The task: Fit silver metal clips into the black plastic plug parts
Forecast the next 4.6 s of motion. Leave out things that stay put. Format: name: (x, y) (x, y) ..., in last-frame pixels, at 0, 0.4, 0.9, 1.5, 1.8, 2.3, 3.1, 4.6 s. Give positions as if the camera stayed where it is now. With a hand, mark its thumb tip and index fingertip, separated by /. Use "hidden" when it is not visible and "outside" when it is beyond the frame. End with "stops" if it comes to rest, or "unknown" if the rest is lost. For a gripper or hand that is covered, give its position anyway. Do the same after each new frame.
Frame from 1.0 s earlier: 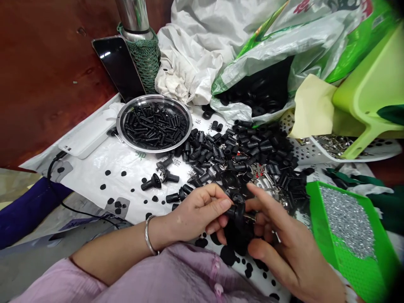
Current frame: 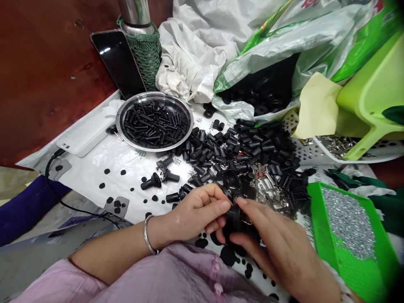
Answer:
assembled black plastic plug: (234, 218) (239, 216) (237, 215) (228, 210) (226, 214) (222, 207) hidden hidden
left hand: (234, 203)/(227, 209) (236, 202)/(230, 206) (229, 217)/(234, 212) (218, 193)/(228, 178) (219, 190)/(232, 181) (210, 194)/(229, 174) (194, 177)/(202, 169) (264, 224)/(277, 208)
right hand: (238, 234)/(239, 200) (245, 229)/(242, 201) (236, 221)/(229, 216) (229, 222)/(230, 197) (229, 226)/(225, 202) (224, 215)/(215, 199) (290, 200)/(284, 186) (291, 222)/(281, 225)

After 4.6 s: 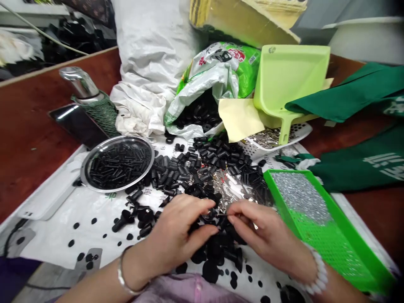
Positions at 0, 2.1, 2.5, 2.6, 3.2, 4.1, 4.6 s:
silver metal clip: (226, 215) hidden (226, 220) (217, 223) (205, 233) (206, 227) hidden
round black plastic plug cap: hidden (185, 159) (191, 208) (194, 217) (198, 232) (201, 230) (233, 214)
left hand: (209, 226)/(213, 208) (183, 155)/(194, 158) (198, 217)/(196, 197) (200, 225)/(199, 204) (207, 241)/(203, 217) (198, 245)/(198, 219) (161, 195)/(165, 193)

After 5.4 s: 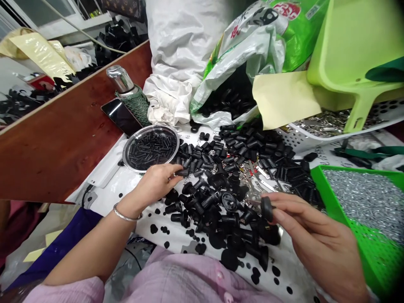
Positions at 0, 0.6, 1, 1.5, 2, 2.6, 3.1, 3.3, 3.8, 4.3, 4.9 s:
silver metal clip: hidden hidden hidden (205, 201) (203, 210) (205, 202) (203, 203) (203, 203) (202, 204) (200, 203) (199, 202)
round black plastic plug cap: (266, 209) (212, 212) (183, 209) (209, 204) (197, 210) (198, 203) (197, 213) (195, 210) (198, 202) (194, 223) (194, 203)
black plastic plug sleeve: (182, 173) (183, 183) (182, 192) (189, 195) (191, 207) (190, 202) (189, 214) (188, 211) (193, 203) (187, 223) (188, 205)
left hand: (182, 178)/(184, 170) (175, 185)/(177, 183) (176, 192)/(178, 193) (190, 202)/(191, 191) (191, 209)/(200, 198) (193, 208)/(199, 198) (193, 223)/(198, 220) (193, 218)/(197, 215) (191, 205)/(198, 198) (188, 227)/(185, 239) (186, 209)/(195, 201)
right hand: (273, 212)/(271, 213) (222, 215)/(217, 215) (192, 217)/(187, 221) (218, 210)/(210, 206) (210, 212)/(200, 210) (206, 210)/(194, 195) (209, 219)/(184, 199) (203, 218)/(181, 196) (198, 211)/(192, 196) (206, 223)/(186, 206) (200, 211)/(193, 192)

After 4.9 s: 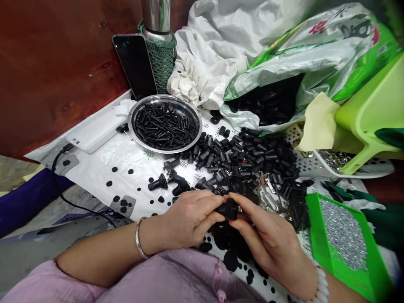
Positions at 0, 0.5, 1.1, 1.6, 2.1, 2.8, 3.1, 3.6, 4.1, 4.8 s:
silver metal clip: (239, 210) (243, 217) hidden hidden hidden hidden hidden (256, 214) (253, 214) (258, 217)
round black plastic plug cap: (231, 209) (234, 216) (237, 220) (241, 208) (247, 222) (241, 235) (242, 218) (247, 212) (245, 214) (249, 215)
black plastic plug sleeve: (222, 209) (225, 214) (226, 216) (232, 208) (234, 219) (229, 229) (232, 216) (236, 209) (234, 211) (239, 214)
left hand: (223, 213)/(227, 204) (228, 219)/(229, 208) (231, 224)/(231, 221) (233, 214)/(237, 203) (239, 226)/(241, 219) (236, 242)/(230, 239) (235, 222)/(232, 218) (239, 217)/(241, 205) (239, 217)/(242, 208) (244, 221)/(245, 210)
right hand: (239, 219)/(232, 196) (241, 227)/(235, 204) (248, 232)/(237, 202) (245, 216)/(235, 213) (256, 242)/(246, 205) (258, 238)/(238, 219) (247, 229)/(241, 206) (257, 217)/(249, 214) (252, 225)/(247, 200) (252, 225)/(246, 202)

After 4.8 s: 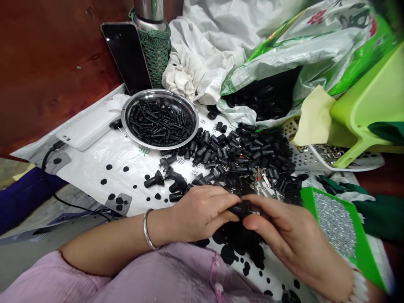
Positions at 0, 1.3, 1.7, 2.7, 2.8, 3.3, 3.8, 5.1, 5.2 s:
silver metal clip: (254, 212) (261, 217) hidden hidden hidden hidden hidden hidden hidden
round black plastic plug cap: (246, 210) (251, 216) (247, 210) (301, 223) (301, 226) (304, 257) (268, 201) (238, 169) (236, 168)
black plastic plug sleeve: (235, 209) (239, 210) (236, 207) hidden hidden hidden (271, 211) (242, 181) (241, 180)
left hand: (240, 216)/(241, 205) (246, 219)/(246, 207) (241, 215)/(243, 204) (279, 231)/(313, 199) (285, 231)/(326, 204) (314, 266)/(378, 266) (256, 208)/(288, 199) (233, 174)/(234, 161) (233, 174)/(235, 162)
right hand: (248, 219)/(243, 197) (261, 231)/(252, 190) (253, 221)/(246, 202) (276, 230)/(270, 222) (274, 232)/(271, 228) (278, 255)/(276, 257) (269, 216)/(261, 205) (242, 186)/(233, 180) (240, 185)/(234, 185)

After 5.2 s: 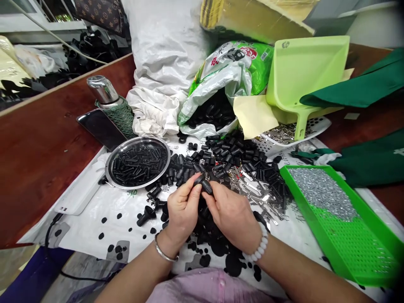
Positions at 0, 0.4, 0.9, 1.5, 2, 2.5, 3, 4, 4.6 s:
round black plastic plug cap: (200, 180) (195, 179) (199, 180) (198, 181) (216, 182) (333, 170) (330, 178) (268, 154) (267, 157)
black plastic plug sleeve: (207, 188) (202, 186) (206, 187) (205, 190) (225, 190) (349, 184) (360, 191) (275, 163) (276, 166)
left hand: (200, 186)/(199, 175) (195, 184)/(196, 174) (196, 187)/(197, 175) (196, 188)/(198, 176) (213, 190)/(217, 173) (311, 193)/(369, 176) (318, 192)/(350, 165) (268, 156)/(271, 148) (266, 156)/(271, 145)
right hand: (204, 193)/(205, 194) (200, 190)/(201, 196) (201, 189)/(204, 199) (202, 191)/(204, 200) (222, 193)/(218, 185) (329, 191)/(347, 168) (339, 195)/(350, 176) (276, 167)/(277, 155) (277, 167)/(273, 157)

